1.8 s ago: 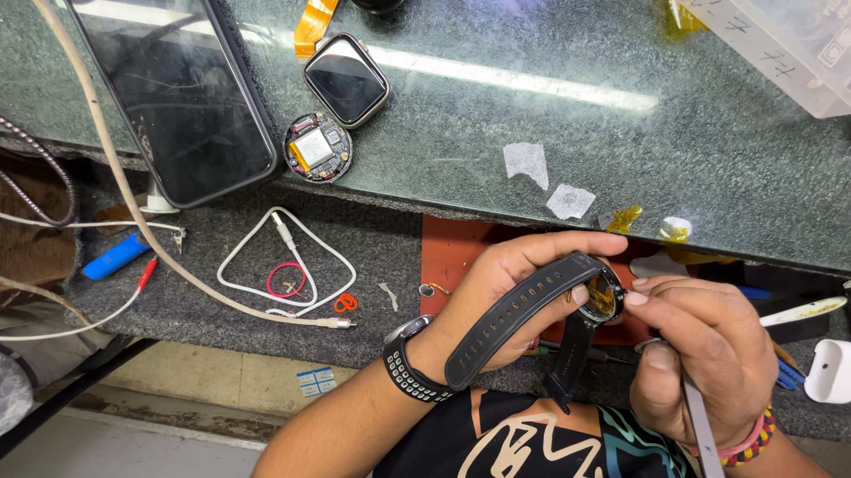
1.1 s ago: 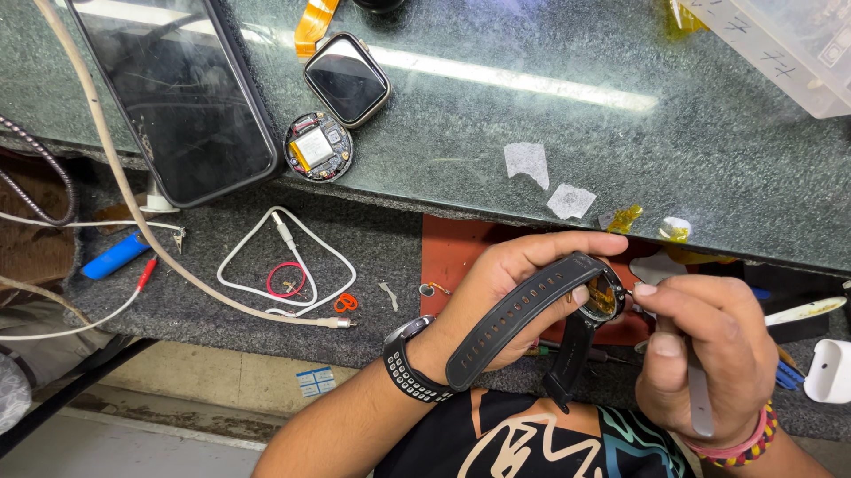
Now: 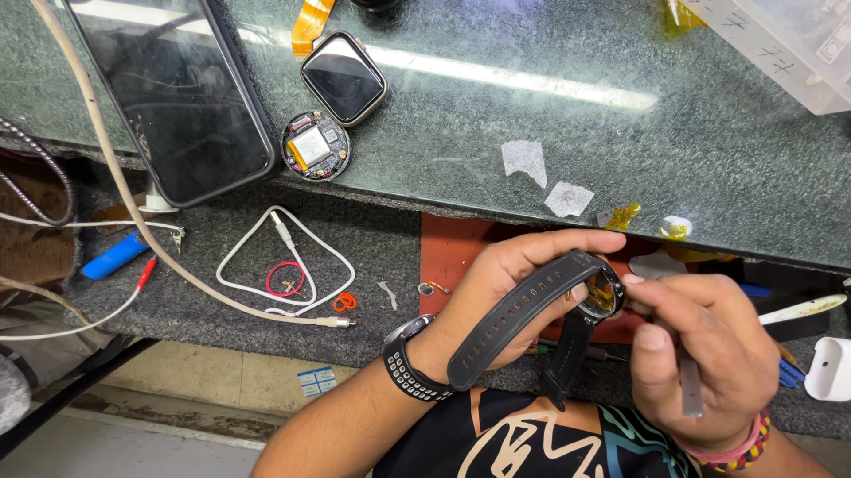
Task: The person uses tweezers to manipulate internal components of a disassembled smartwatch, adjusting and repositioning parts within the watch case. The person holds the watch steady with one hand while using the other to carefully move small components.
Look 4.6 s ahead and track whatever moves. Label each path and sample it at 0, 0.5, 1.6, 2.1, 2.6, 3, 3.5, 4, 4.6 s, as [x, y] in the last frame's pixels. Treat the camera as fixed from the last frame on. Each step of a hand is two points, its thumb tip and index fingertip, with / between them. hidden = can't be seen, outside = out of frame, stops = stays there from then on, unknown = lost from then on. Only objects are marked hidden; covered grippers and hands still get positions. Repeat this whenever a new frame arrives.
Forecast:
metal tweezers: [686, 358] [709, 346] [720, 354] [725, 344] [769, 322] [759, 362] [701, 380] [675, 384] [671, 378]
right hand: [650, 314]/[645, 283] [621, 294]/[642, 273] [630, 293]/[638, 277] [644, 294]/[639, 275] [695, 289]/[651, 283] [791, 332]/[763, 344] [648, 326]/[696, 350] [618, 335]/[666, 355] [620, 332]/[665, 349]

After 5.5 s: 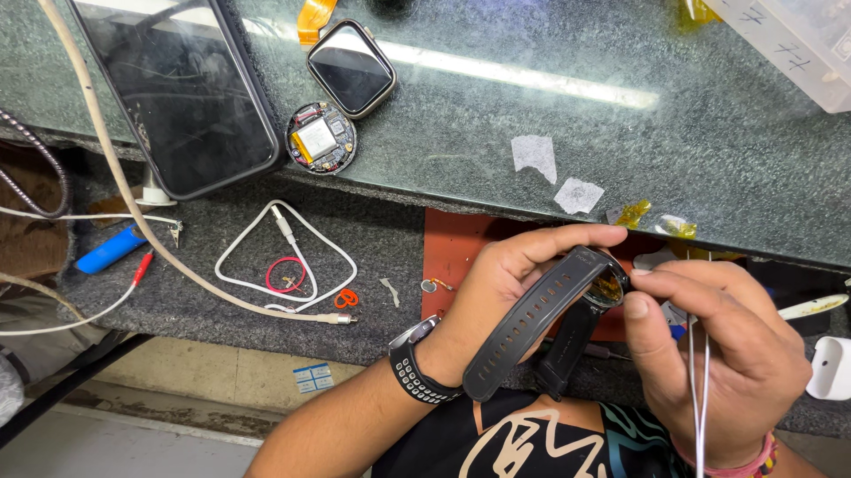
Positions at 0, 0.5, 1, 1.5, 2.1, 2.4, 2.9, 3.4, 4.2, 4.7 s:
round smartwatch with black strap and open case: [601, 281] [600, 279] [601, 280] [599, 281] [602, 281] [604, 281] [610, 281] [646, 318] [645, 316] [648, 342]
metal tweezers: [699, 372] [704, 361] [701, 359] [707, 354] [700, 355] [688, 359] [698, 360] [794, 379] [647, 412] [756, 359]
left hand: [595, 290]/[613, 240] [600, 308]/[612, 237] [601, 307]/[613, 237] [602, 306]/[612, 235] [598, 304]/[611, 235] [601, 307]/[612, 237] [597, 295]/[622, 244] [629, 362]/[658, 292] [608, 344]/[637, 279] [625, 389]/[644, 312]
right hand: [631, 294]/[647, 276] [634, 288]/[647, 276] [631, 289]/[644, 274] [631, 293]/[641, 275] [631, 298]/[649, 274] [627, 297]/[647, 275] [634, 287]/[655, 267] [676, 316]/[668, 292] [579, 391]/[602, 343] [683, 367]/[713, 317]

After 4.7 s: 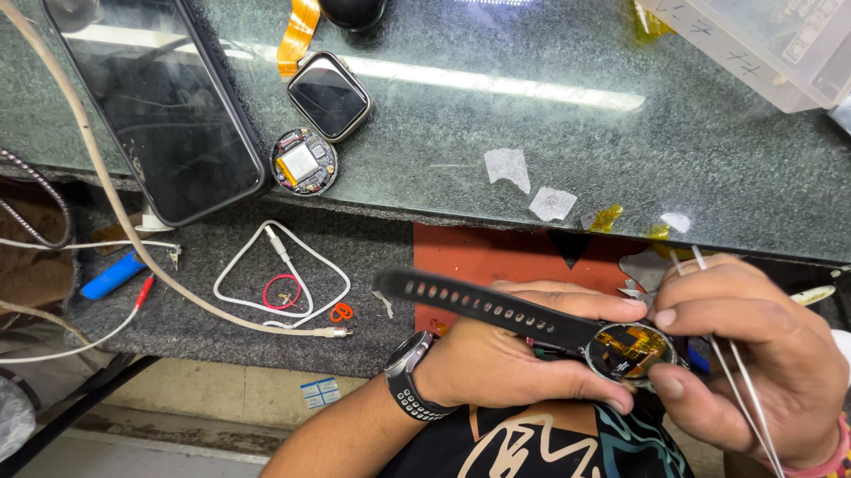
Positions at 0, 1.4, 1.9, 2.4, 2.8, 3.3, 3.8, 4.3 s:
round smartwatch with black strap and open case: [629, 351] [630, 370] [630, 375] [630, 367] [629, 359] [627, 346] [626, 342] [620, 335]
metal tweezers: [734, 365] [722, 374] [721, 379] [725, 375] [756, 380] [755, 363] stops
left hand: [607, 399]/[622, 322] [613, 412]/[618, 350] [615, 422]/[620, 351] [618, 430]/[619, 336] [620, 424]/[613, 337] [617, 414]/[616, 324] [618, 409]/[620, 316] [612, 395]/[611, 307]
right hand: [666, 375]/[691, 324] [666, 342]/[680, 324] [658, 347]/[669, 331] [661, 335]/[665, 318] [692, 309]/[675, 291] [681, 291]/[660, 285] [676, 288]/[658, 277] [669, 306]/[652, 287]

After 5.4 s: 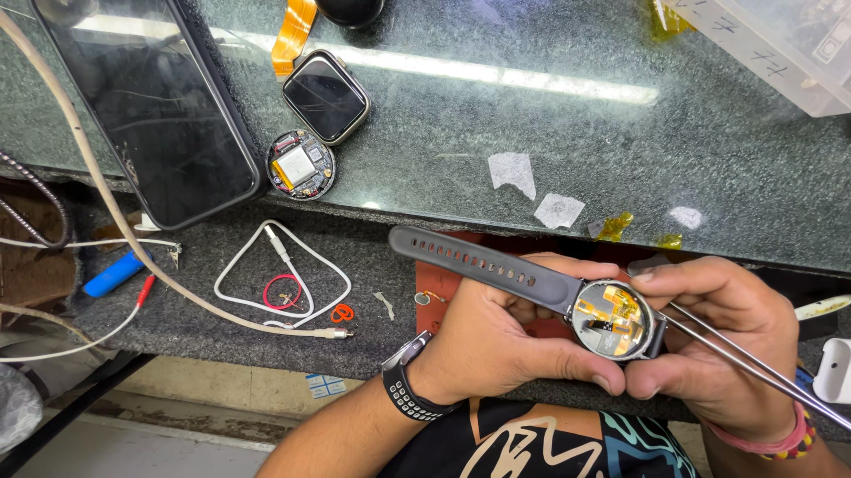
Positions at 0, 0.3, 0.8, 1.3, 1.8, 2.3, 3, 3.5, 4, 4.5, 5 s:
round smartwatch with black strap and open case: [612, 319] [608, 319] [609, 318] [609, 314] [611, 312] [586, 284] [606, 271] [609, 271] [610, 273] [606, 270] [628, 279]
metal tweezers: [742, 358] [741, 359] [739, 356] [738, 352] [738, 356] [824, 272] [761, 173] [757, 182] [754, 170] [754, 197] [777, 136]
left hand: [601, 378]/[605, 281] [599, 379]/[602, 281] [603, 376]/[602, 277] [604, 374]/[603, 272] [605, 372]/[604, 273] [597, 344]/[586, 248] [621, 333]/[596, 241] [619, 334]/[605, 235] [624, 335]/[605, 244] [613, 332]/[601, 237] [625, 345]/[616, 239]
right hand: [642, 376]/[645, 284] [640, 371]/[644, 286] [643, 370]/[645, 282] [643, 368]/[644, 280] [644, 366]/[648, 274] [819, 263]/[809, 266] [679, 177]/[722, 158] [679, 185]/[722, 162] [686, 175]/[728, 149] [707, 179]/[676, 139] [730, 151]/[770, 121]

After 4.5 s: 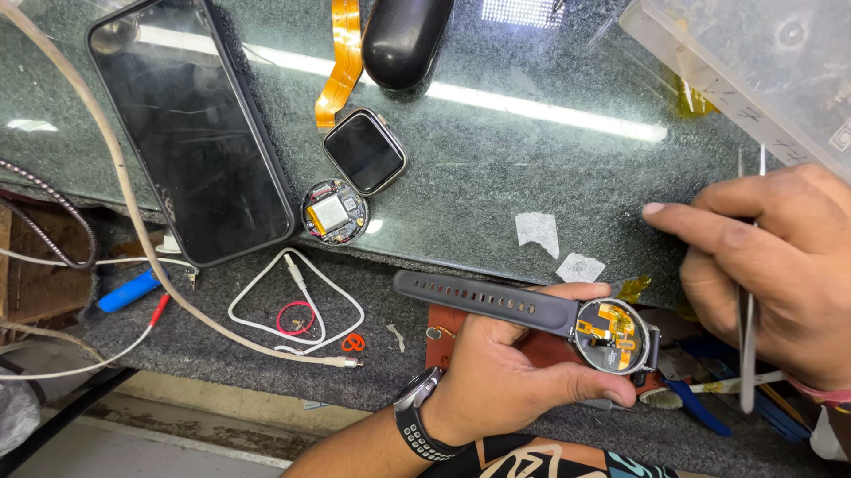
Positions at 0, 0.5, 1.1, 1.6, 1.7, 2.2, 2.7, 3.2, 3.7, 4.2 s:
round smartwatch with black strap and open case: [610, 336] [632, 355] [611, 311] [611, 303] stops
metal tweezers: [749, 279] [776, 234] [734, 276] [768, 288] [786, 289] [754, 317] [725, 318] [707, 320] [724, 318] [769, 315]
left hand: [615, 400]/[606, 300] [627, 420]/[622, 311] [619, 372]/[609, 273] [624, 354]/[610, 272] [624, 348]/[607, 268] [622, 347]/[613, 265] [628, 347]/[605, 353] [620, 342]/[597, 356] [618, 346]/[604, 346] [618, 350]/[611, 337]
right hand: [707, 251]/[683, 216] [733, 239]/[772, 220] [686, 276]/[651, 219] [695, 254]/[663, 220] [712, 246]/[672, 223] [680, 292]/[638, 251] [662, 320]/[625, 262] [667, 313]/[618, 262] [669, 320]/[633, 252] [695, 272]/[655, 246]

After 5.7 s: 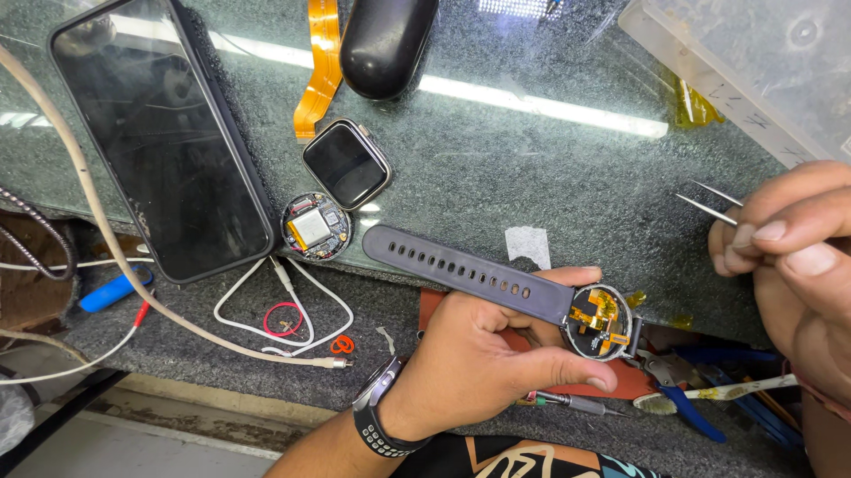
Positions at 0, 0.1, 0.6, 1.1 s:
metal tweezers: [791, 239] [797, 236] [711, 315] [686, 320]
left hand: [598, 384]/[594, 283] [599, 385]/[594, 281] [592, 396]/[589, 295] [590, 402]/[593, 303]
right hand: [793, 245]/[777, 254] [776, 251]/[773, 251] [647, 278]/[644, 250] [619, 296]/[600, 258]

